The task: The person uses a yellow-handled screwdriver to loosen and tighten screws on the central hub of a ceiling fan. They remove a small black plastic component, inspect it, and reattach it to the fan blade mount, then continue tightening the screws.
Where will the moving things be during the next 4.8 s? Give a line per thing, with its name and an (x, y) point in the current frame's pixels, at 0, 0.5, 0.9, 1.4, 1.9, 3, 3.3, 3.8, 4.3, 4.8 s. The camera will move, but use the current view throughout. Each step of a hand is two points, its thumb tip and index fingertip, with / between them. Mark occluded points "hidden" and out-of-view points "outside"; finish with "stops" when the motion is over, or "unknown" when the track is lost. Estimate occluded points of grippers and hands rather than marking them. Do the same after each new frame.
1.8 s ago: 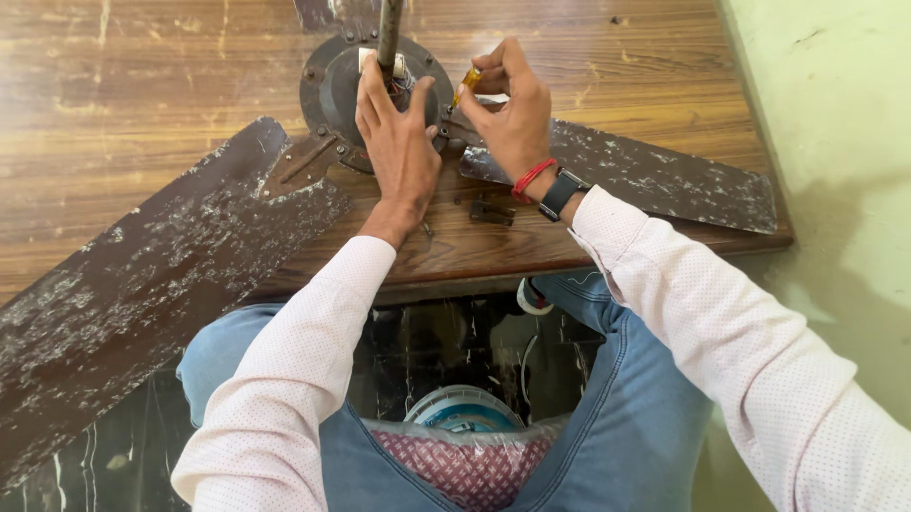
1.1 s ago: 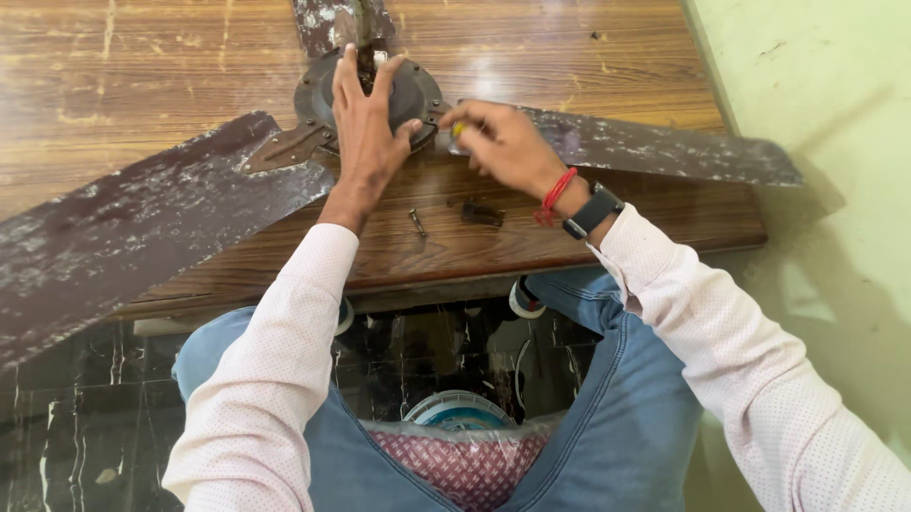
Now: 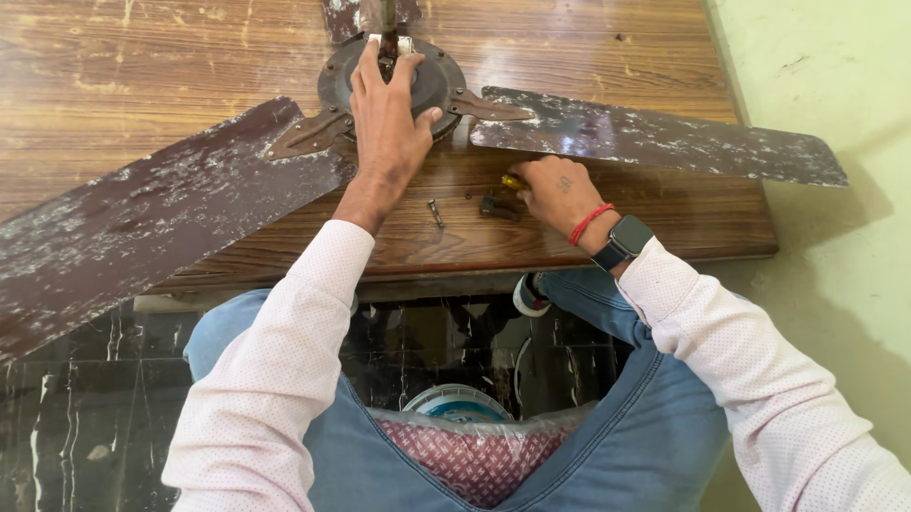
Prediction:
brown three-blade ceiling fan: (391, 90) (396, 82) (398, 94) (398, 94) (398, 94) (398, 94) (409, 104) (415, 95) (419, 67) (417, 52)
yellow-handled screwdriver: (512, 182) (513, 180) (541, 190) stops
black shackle clamp: (500, 208) (500, 208) (500, 208) (493, 209) (496, 191) (523, 88) (518, 58) outside outside outside
left hand: (437, 114)/(417, 58) (441, 113)/(436, 96) (451, 151)/(435, 122) (441, 202)/(434, 185) (436, 211)/(424, 185) outside outside outside outside outside
right hand: (518, 194)/(513, 171) (519, 193)/(518, 173) (524, 178)/(522, 170) (491, 227)/(488, 193) (488, 212)/(472, 176) (530, 93)/(532, 62) (515, 70)/(531, 30) outside outside outside

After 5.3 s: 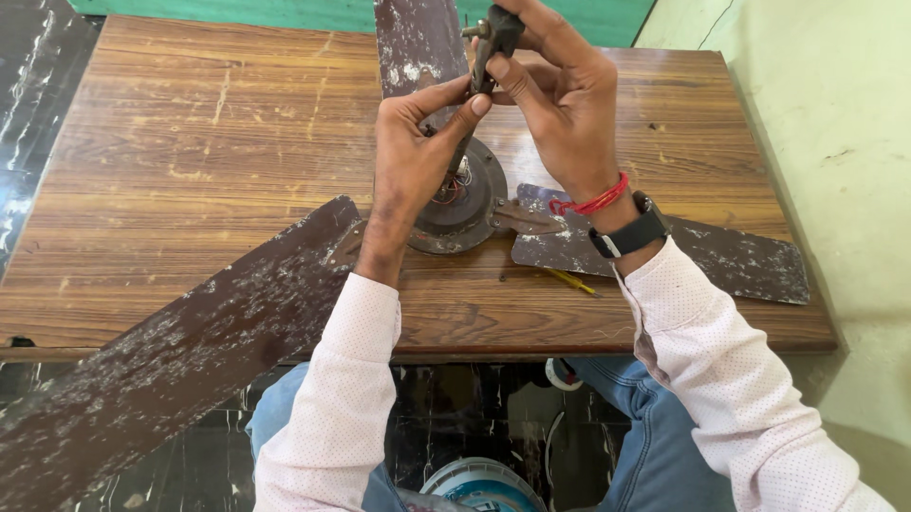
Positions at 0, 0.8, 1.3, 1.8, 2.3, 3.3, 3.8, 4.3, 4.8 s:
black shackle clamp: (492, 40) (485, 48) (480, 59) (480, 59) (486, 57) (482, 59) (480, 60) (485, 65) (491, 70)
left hand: (486, 106)/(476, 74) (469, 93)/(484, 83) (463, 81)/(478, 72) (460, 83)/(479, 82) (469, 78)/(484, 71) (462, 82)/(475, 69) (466, 83)/(471, 66) (467, 88)/(471, 69) (471, 94)/(476, 73)
right hand: (493, 67)/(506, 5) (489, 76)/(498, 32) (502, 258)/(500, 247) (493, 277)/(490, 267) (501, 134)/(490, 123) (458, 152)/(457, 133) (459, 158)/(458, 127) (537, 75)/(544, 52) (518, 80)/(522, 62)

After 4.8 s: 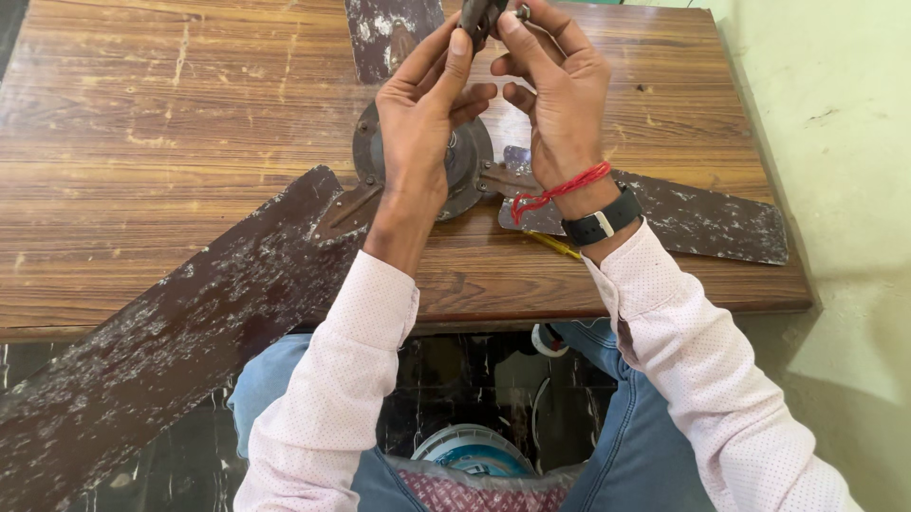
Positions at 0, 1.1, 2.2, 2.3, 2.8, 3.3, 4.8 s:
black shackle clamp: (481, 16) (468, 22) (466, 27) (465, 26) (464, 27) stops
metal bolt: (518, 14) (509, 22) stops
left hand: (460, 43)/(464, 20) (462, 53)/(453, 14) (458, 53)/(447, 19) (456, 52)/(447, 18) (458, 54)/(445, 19) (461, 51)/(445, 12) (462, 50)/(452, 13)
right hand: (512, 27)/(516, 6) (510, 35)/(517, 14) (508, 39)/(509, 21) (507, 39)/(508, 21) (507, 36)/(510, 20) (505, 29)/(508, 17) (500, 33)/(505, 25)

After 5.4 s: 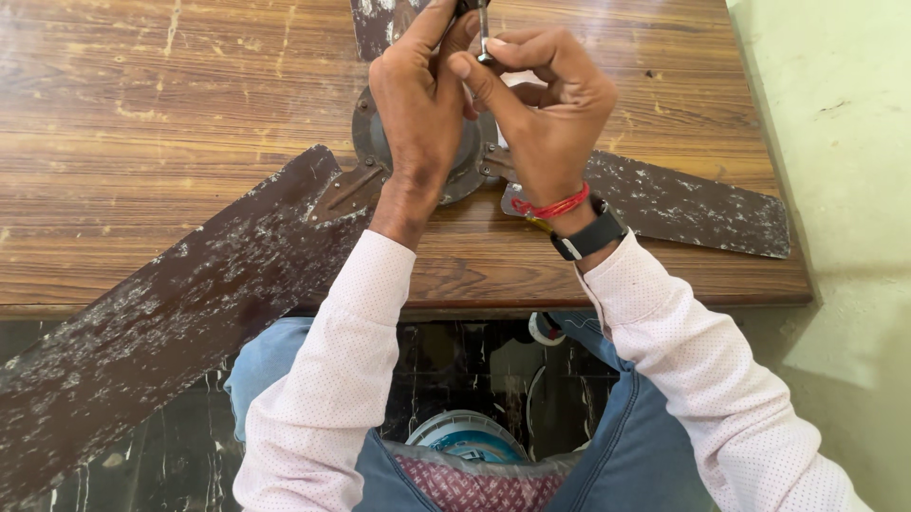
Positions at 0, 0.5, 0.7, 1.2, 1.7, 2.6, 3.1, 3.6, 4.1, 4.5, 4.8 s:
brown three-blade ceiling fan: (426, 139) (430, 139) (428, 139) (437, 141) (435, 142) (438, 144) (455, 143) (455, 142) (447, 137) stops
metal bolt: (484, 34) (471, 29) (470, 28) (468, 27) (466, 21) hidden hidden hidden hidden hidden hidden
left hand: (466, 33)/outside (454, 37)/outside (453, 36)/outside (452, 53)/outside (446, 41)/(469, 44) (457, 9)/(467, 23) (451, 19)/(467, 13) (458, 25)/(455, 6) (471, 18)/(453, 4) (467, 16)/(446, 4) (462, 11)/(453, 1)
right hand: (470, 66)/(495, 59) (451, 54)/(480, 54) (449, 49)/(478, 54) (443, 43)/(481, 43) (449, 34)/outside (474, 49)/(485, 23) (498, 22)/(499, 3) (485, 27)/(488, 6) (493, 22)/outside stops

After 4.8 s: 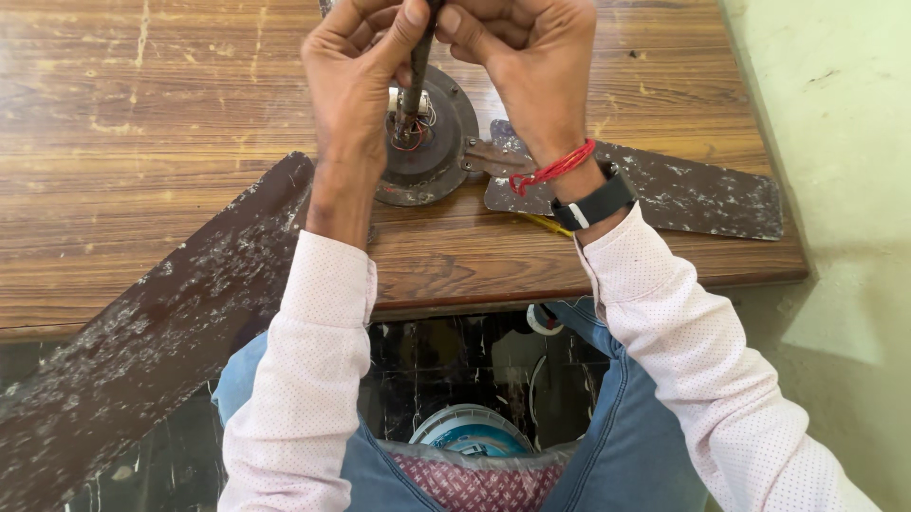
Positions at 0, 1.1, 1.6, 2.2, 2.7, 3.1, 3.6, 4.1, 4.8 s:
right hand: (447, 13)/outside (479, 0)/outside stops

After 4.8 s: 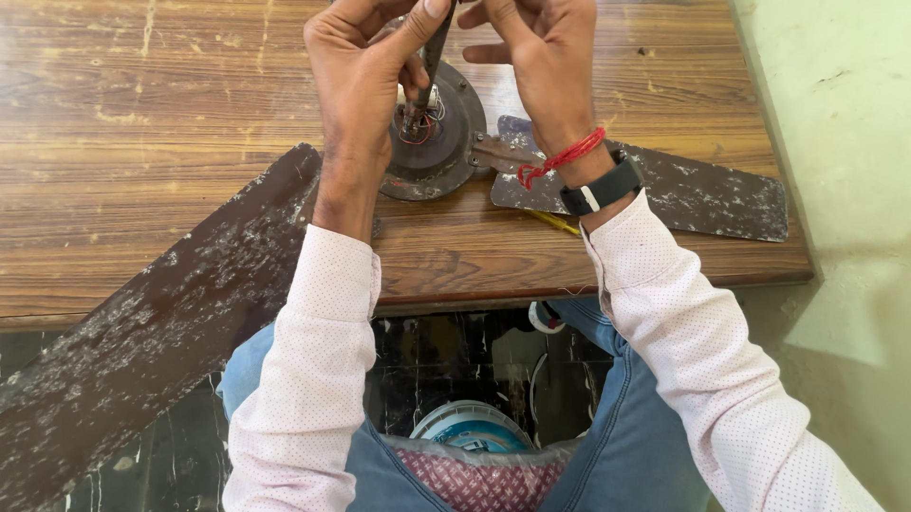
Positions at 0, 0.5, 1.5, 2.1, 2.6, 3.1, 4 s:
right hand: outside outside outside outside outside outside (488, 10)/outside

